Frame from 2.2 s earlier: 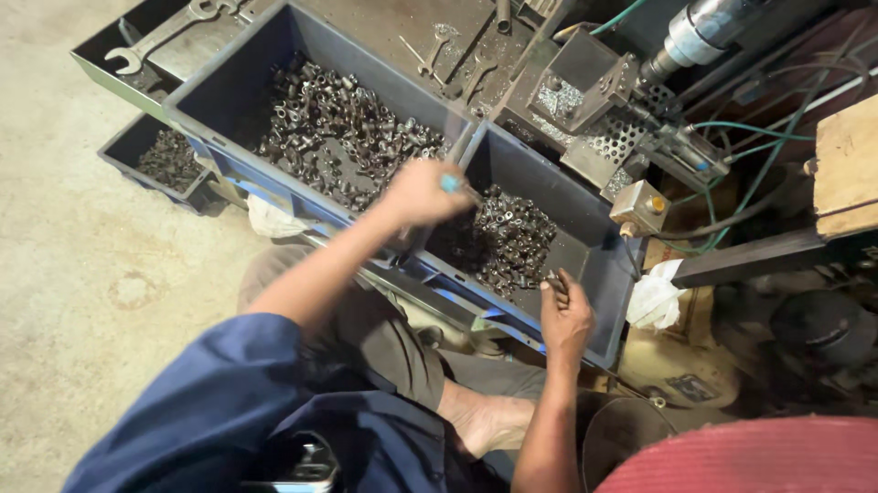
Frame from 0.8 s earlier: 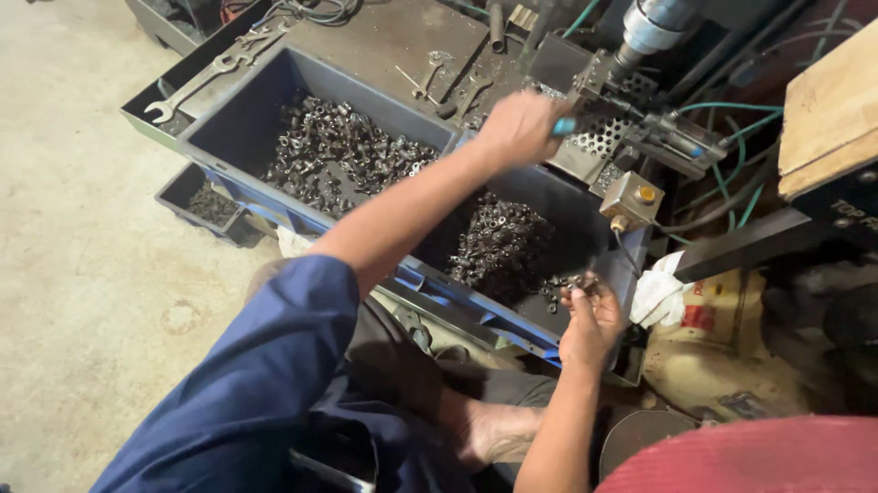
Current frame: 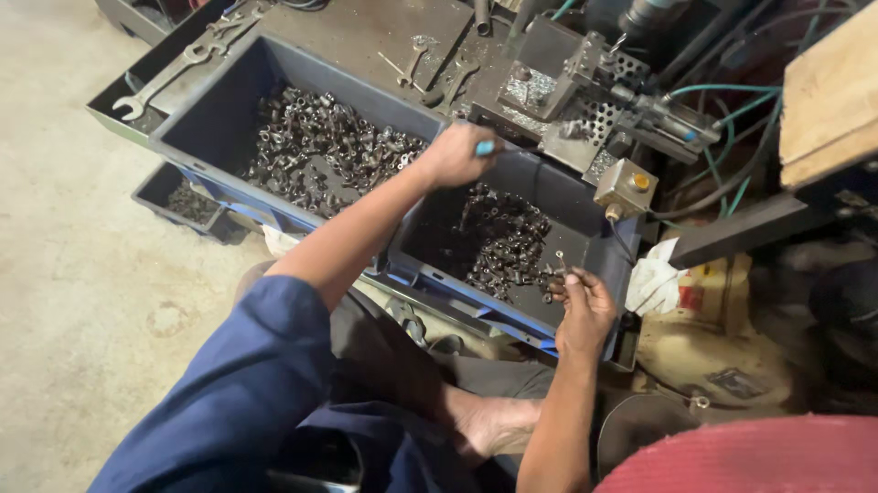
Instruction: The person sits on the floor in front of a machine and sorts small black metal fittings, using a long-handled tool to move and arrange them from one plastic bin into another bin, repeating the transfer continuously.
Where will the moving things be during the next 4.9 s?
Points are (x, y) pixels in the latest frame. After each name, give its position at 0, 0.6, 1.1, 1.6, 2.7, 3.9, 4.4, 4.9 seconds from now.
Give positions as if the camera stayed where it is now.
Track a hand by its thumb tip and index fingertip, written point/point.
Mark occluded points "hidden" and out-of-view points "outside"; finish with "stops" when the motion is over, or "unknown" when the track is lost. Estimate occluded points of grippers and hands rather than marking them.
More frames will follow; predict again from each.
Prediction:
metal file with turquoise handle: (497, 148) (487, 179) (489, 180) (489, 173) (282, 94) (463, 239) (484, 254) (475, 224)
small black metal fitting: (564, 266) (610, 118) hidden hidden hidden hidden hidden hidden
small black metal fitting: hidden hidden hidden hidden hidden (488, 254) (513, 258) (637, 291)
left hand: (498, 154)/(497, 150) (478, 187)/(489, 172) (478, 189)/(490, 173) (480, 182)/(492, 165) (289, 121)/(285, 124) (486, 237)/(489, 239) (510, 245)/(511, 258) (451, 259)/(468, 211)
right hand: (571, 278)/(574, 270) (618, 113)/(618, 110) (623, 85)/(623, 87) (629, 162)/(644, 149) (562, 292)/(582, 279) (487, 266)/(503, 239) (516, 268)/(526, 252) (625, 293)/(639, 283)

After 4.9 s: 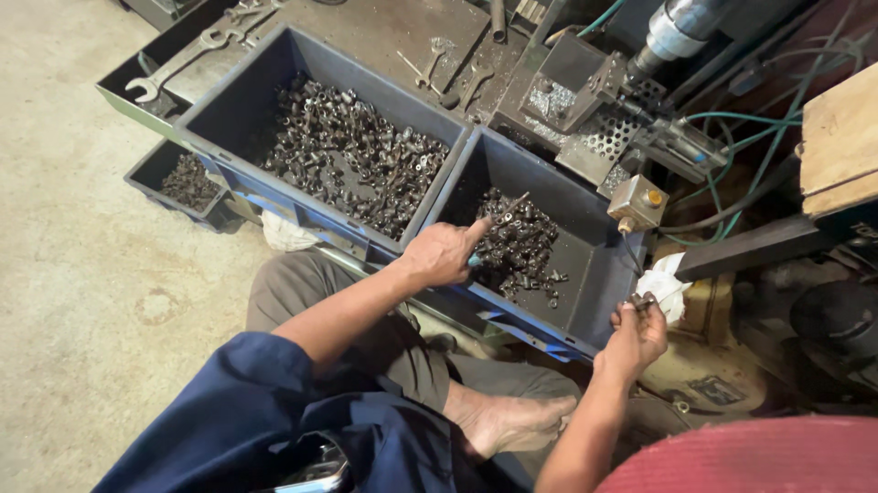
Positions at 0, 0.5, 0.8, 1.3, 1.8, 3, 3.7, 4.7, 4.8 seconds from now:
metal file with turquoise handle: (491, 230) (493, 209) (595, 101) (587, 100) (580, 99) (481, 141) (481, 133) (334, 99) (334, 100)
small black metal fitting: (639, 303) (621, 298) (619, 297) (611, 299) (609, 295) hidden hidden hidden hidden
left hand: (465, 263)/(485, 217) (493, 215)/(501, 204) (569, 113)/(578, 100) (620, 94)/(617, 94) (584, 115)/(576, 112) (479, 166)/(483, 144) (472, 165)/(481, 143) (335, 138)/(334, 140) (338, 141)/(336, 144)
right hand: (627, 303)/(641, 295) (624, 308)/(633, 305) (618, 309)/(625, 307) (611, 313)/(619, 310) (614, 309)/(621, 304) (628, 117)/(631, 106) (630, 211)/(661, 192) (495, 238)/(507, 221) (480, 228)/(492, 207)

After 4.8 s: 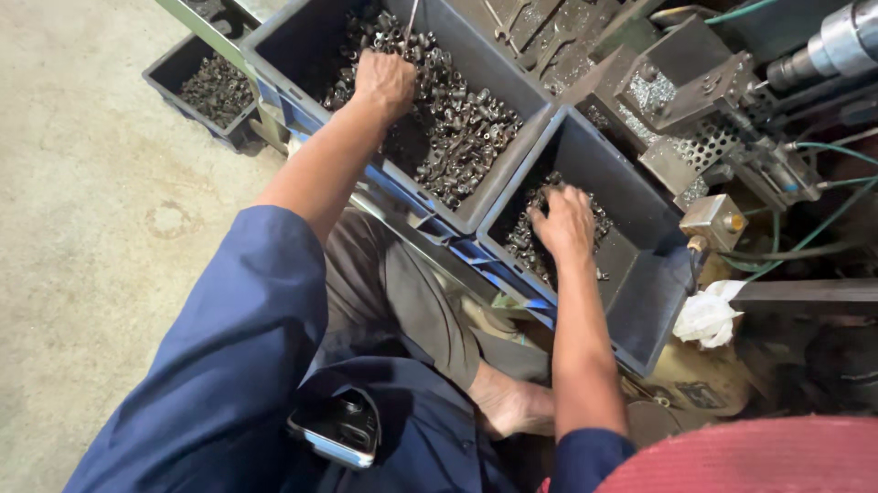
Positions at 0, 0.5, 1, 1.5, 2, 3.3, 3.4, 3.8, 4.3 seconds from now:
metal file with turquoise handle: (407, 37) (396, 49) (396, 48) (392, 56) (391, 55) (399, 52) (400, 53) (405, 40) (536, 143)
small black metal fitting: hidden hidden (551, 194) (654, 216) (666, 220) (664, 275) (665, 275) (662, 255) (553, 194)
left hand: (402, 86)/(398, 88) (399, 92)/(395, 94) (400, 91)/(396, 92) (396, 96)/(393, 95) (395, 97)/(391, 96) (399, 97)/(396, 97) (402, 92)/(397, 94) (414, 96)/(401, 86) (530, 218)/(536, 191)
right hand: (532, 210)/(549, 189) (524, 211)/(538, 193) (549, 196)/(561, 191) (665, 232)/(687, 230) (684, 240)/(703, 242) (693, 296)/(707, 296) (694, 296)/(711, 294) (681, 275)/(707, 270) (546, 199)/(550, 171)

